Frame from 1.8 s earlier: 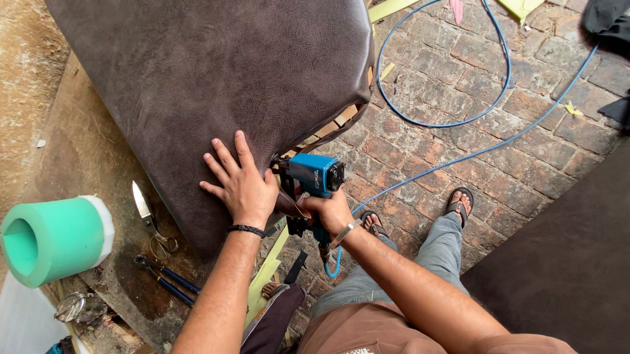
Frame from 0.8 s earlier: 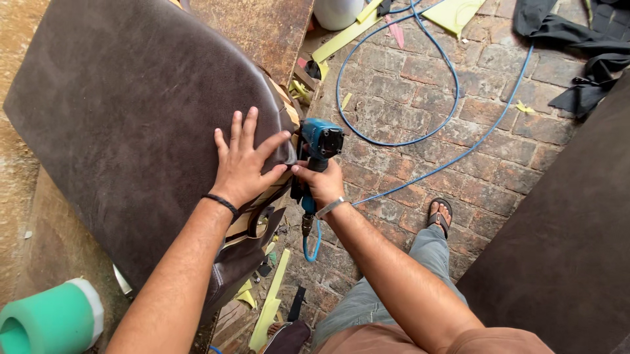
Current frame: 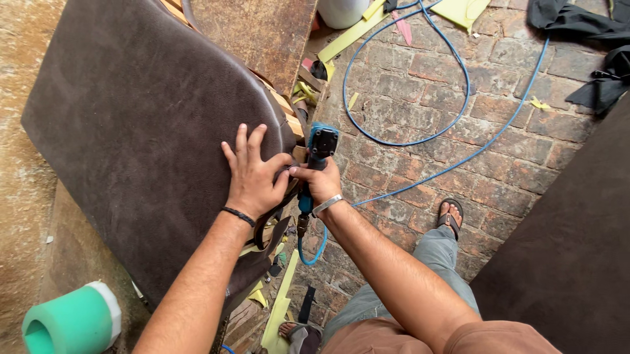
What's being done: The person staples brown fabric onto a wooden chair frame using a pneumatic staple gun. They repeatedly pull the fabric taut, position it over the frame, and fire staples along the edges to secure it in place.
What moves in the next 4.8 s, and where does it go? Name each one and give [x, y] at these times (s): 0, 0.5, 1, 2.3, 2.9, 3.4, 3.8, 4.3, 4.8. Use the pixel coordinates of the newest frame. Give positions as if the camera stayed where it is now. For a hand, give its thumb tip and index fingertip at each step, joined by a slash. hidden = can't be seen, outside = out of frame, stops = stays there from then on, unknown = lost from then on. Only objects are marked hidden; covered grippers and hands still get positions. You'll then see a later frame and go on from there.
blue pneumatic staple gun: [317, 160] [329, 198] [324, 202] [400, 169] [363, 49] outside outside outside outside
left hand: [287, 172]/[287, 164] [287, 165]/[271, 124] [284, 166]/[268, 127] [265, 158]/[238, 141] [236, 89]/[203, 75] [206, 30]/[156, 6] [204, 31]/[158, 26] [256, 98]/[224, 111] [219, 286]/[207, 308]
right hand: [293, 171]/[306, 154] [321, 204]/[311, 192] [318, 208]/[303, 199] [396, 186]/[395, 163] [380, 80]/[361, 37] outside outside [285, 56]/[294, 80] [299, 61]/[304, 73]

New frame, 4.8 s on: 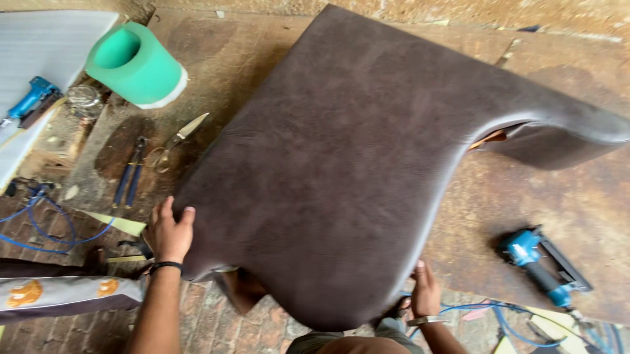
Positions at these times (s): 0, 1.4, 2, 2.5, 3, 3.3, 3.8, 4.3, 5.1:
wooden chair frame covered in brown fabric: [340, 162] [363, 147] [297, 179] [306, 169] [270, 165] [248, 170] [263, 163] [267, 165] [242, 158]
left hand: [200, 204]/[174, 192] [266, 263]/[284, 255] [262, 257]/[253, 251] [262, 252]/[253, 246] [307, 259]/[297, 259] [293, 268]/[292, 268] [320, 340]/[326, 332] [302, 283]/[311, 253] [297, 267]/[308, 241]

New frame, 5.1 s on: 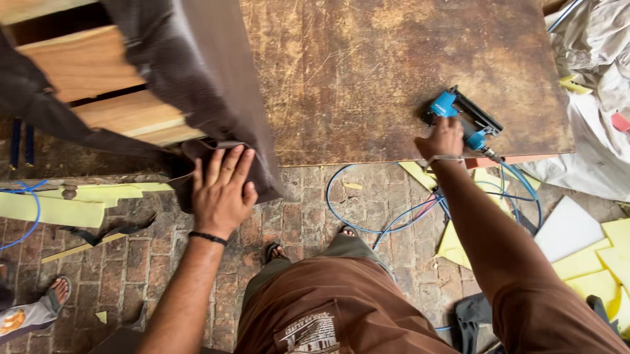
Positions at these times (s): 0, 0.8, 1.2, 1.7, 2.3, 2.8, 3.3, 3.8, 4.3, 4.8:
blue pneumatic staple gun: [463, 116] [376, 165] [268, 213] [267, 212] [231, 251] [195, 266] [191, 274] [142, 250] [99, 234] [111, 240]
wooden chair frame covered in brown fabric: [138, 79] [150, 93] [199, 89] [221, 83] [197, 91] [211, 95] [210, 94] [198, 102] [194, 95] [200, 92]
left hand: [249, 183]/[250, 151] [259, 184]/[258, 152] [262, 191]/[262, 159] [262, 198]/[265, 168] [197, 200]/[175, 195] [197, 196]/[190, 194] [190, 180]/[186, 179] [181, 179]/[166, 181] [184, 179]/[152, 180] [177, 175]/[164, 178]
right hand: [414, 142]/[437, 118] [367, 181]/[370, 167] [309, 225]/[303, 190] [311, 222]/[309, 197] [277, 256]/[284, 237] [242, 273]/[257, 257] [225, 285]/[250, 275] [192, 255]/[195, 262] [160, 238]/[181, 218] [166, 237]/[179, 219]

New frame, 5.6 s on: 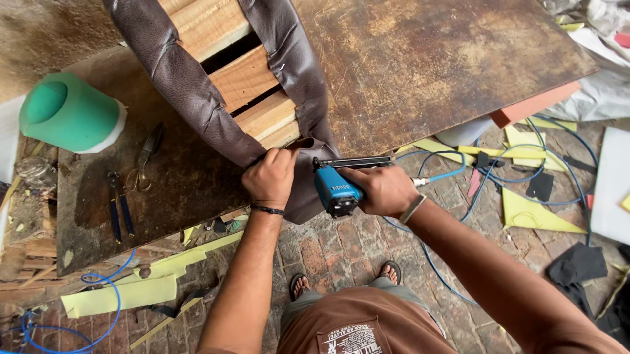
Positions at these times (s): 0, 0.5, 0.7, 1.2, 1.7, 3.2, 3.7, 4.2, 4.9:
blue pneumatic staple gun: [349, 182] [340, 175] [333, 174] [329, 175] [330, 181] [358, 170] [346, 159] [330, 166] [337, 181]
wooden chair frame covered in brown fabric: [236, 79] [231, 84] [234, 84] [239, 81] [245, 81] [255, 74] [249, 73] [254, 70] [274, 87]
left hand: [299, 152]/[288, 162] [293, 152]/[282, 163] [293, 151]/[282, 162] [293, 152]/[287, 146] [290, 154]/[283, 144] [284, 150]/[282, 150] [283, 153]/[260, 152] [276, 147]/[241, 151] [264, 176]/[251, 172]
right hand: [363, 199]/[343, 167] [353, 191]/[334, 160] [346, 192]/[332, 160] [346, 191]/[330, 164] [343, 190]/[326, 166] [365, 177]/[353, 153] [347, 172]/[343, 144] [338, 176]/[324, 150] [350, 193]/[337, 168]

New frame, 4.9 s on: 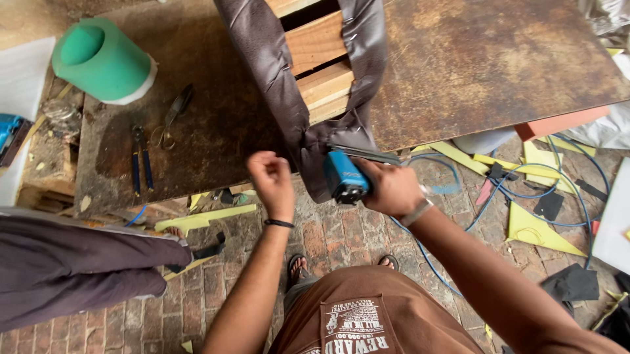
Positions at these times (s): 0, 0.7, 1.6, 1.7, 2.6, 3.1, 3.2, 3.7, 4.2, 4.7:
blue pneumatic staple gun: [354, 173] [338, 179] [375, 165] [379, 169] [416, 218] [405, 236] [403, 241] [406, 246] [415, 217] [433, 116]
wooden chair frame covered in brown fabric: [310, 59] [310, 59] [310, 59] [310, 59] [310, 59] [304, 81] [305, 84] [294, 38] [258, 26] [196, 40]
left hand: [282, 158]/[270, 153] [295, 185]/[288, 168] [303, 182]/[297, 170] [306, 179]/[302, 169] [338, 205]/[323, 176] [329, 202]/[284, 170] [328, 203]/[292, 172] [317, 203]/[308, 193] [292, 211]/[292, 204] [247, 184]/[239, 183]
right hand: [366, 186]/[355, 159] [329, 189]/[335, 189] [362, 177]/[364, 177] [365, 181]/[367, 181] [408, 229]/[414, 237] [394, 250]/[407, 259] [392, 254]/[405, 264] [391, 261]/[402, 275] [405, 229]/[419, 238] [440, 134]/[434, 106]

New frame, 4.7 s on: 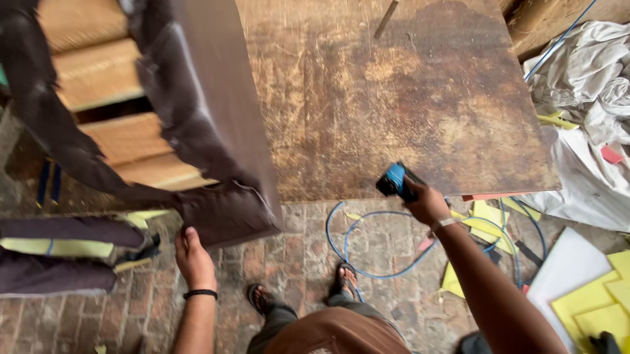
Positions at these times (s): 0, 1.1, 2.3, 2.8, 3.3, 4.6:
blue pneumatic staple gun: [401, 185] [367, 89] [367, 89] [367, 89] [367, 89] hidden
wooden chair frame covered in brown fabric: [138, 98] [98, 107] [83, 36] [106, 69] [89, 100] outside
left hand: [189, 231]/[185, 225] [144, 195]/[152, 162] [179, 235]/[187, 218] [189, 341]/[195, 301] outside/[170, 318] outside
right hand: [403, 206]/[401, 177] [272, 199]/[270, 183] [57, 7]/outside [81, 2]/outside outside outside

